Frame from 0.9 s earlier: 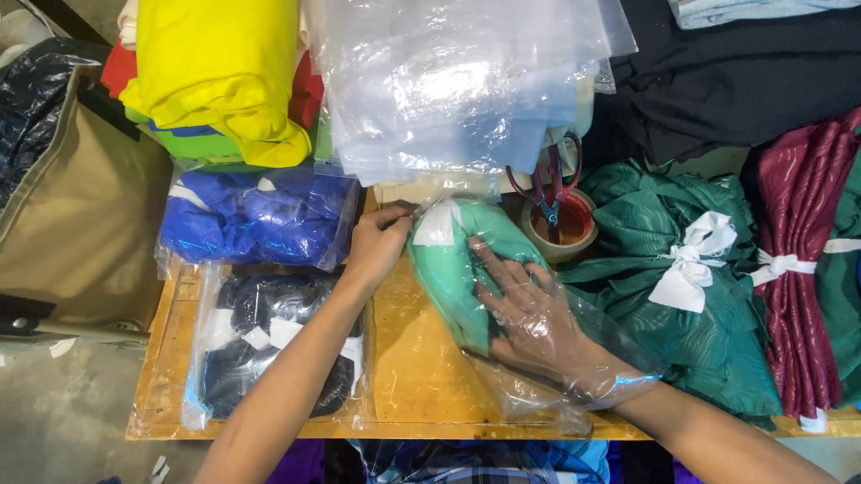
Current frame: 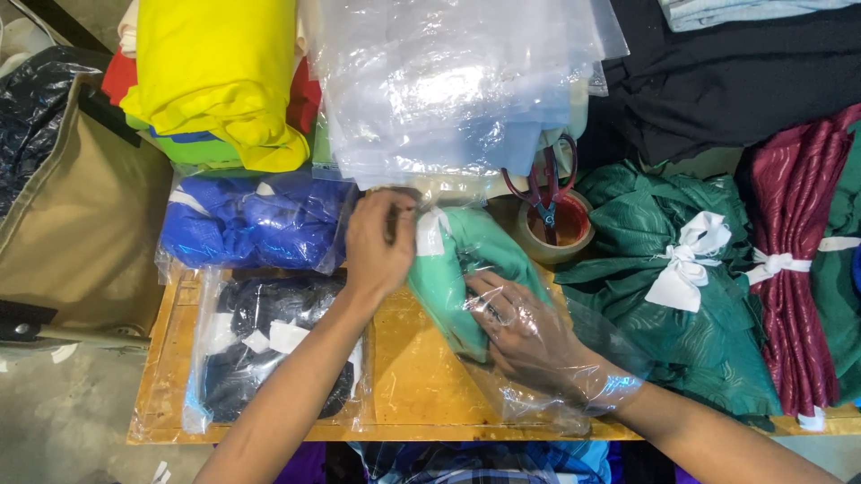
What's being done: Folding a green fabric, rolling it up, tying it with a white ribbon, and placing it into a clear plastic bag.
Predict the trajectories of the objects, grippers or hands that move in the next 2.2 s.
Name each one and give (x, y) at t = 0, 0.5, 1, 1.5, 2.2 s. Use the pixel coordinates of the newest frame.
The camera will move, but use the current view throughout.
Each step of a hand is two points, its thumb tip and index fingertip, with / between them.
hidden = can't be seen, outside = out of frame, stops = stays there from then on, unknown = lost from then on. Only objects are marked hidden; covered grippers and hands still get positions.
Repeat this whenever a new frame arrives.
left hand: (409, 211)/(416, 208) (477, 284)/(495, 238) (480, 288)/(498, 240) (473, 295)/(502, 247) (499, 302)/(516, 276)
right hand: (484, 335)/(465, 302) (484, 342)/(486, 315) (467, 345)/(487, 305) (481, 344)/(480, 313) (462, 331)/(490, 311)

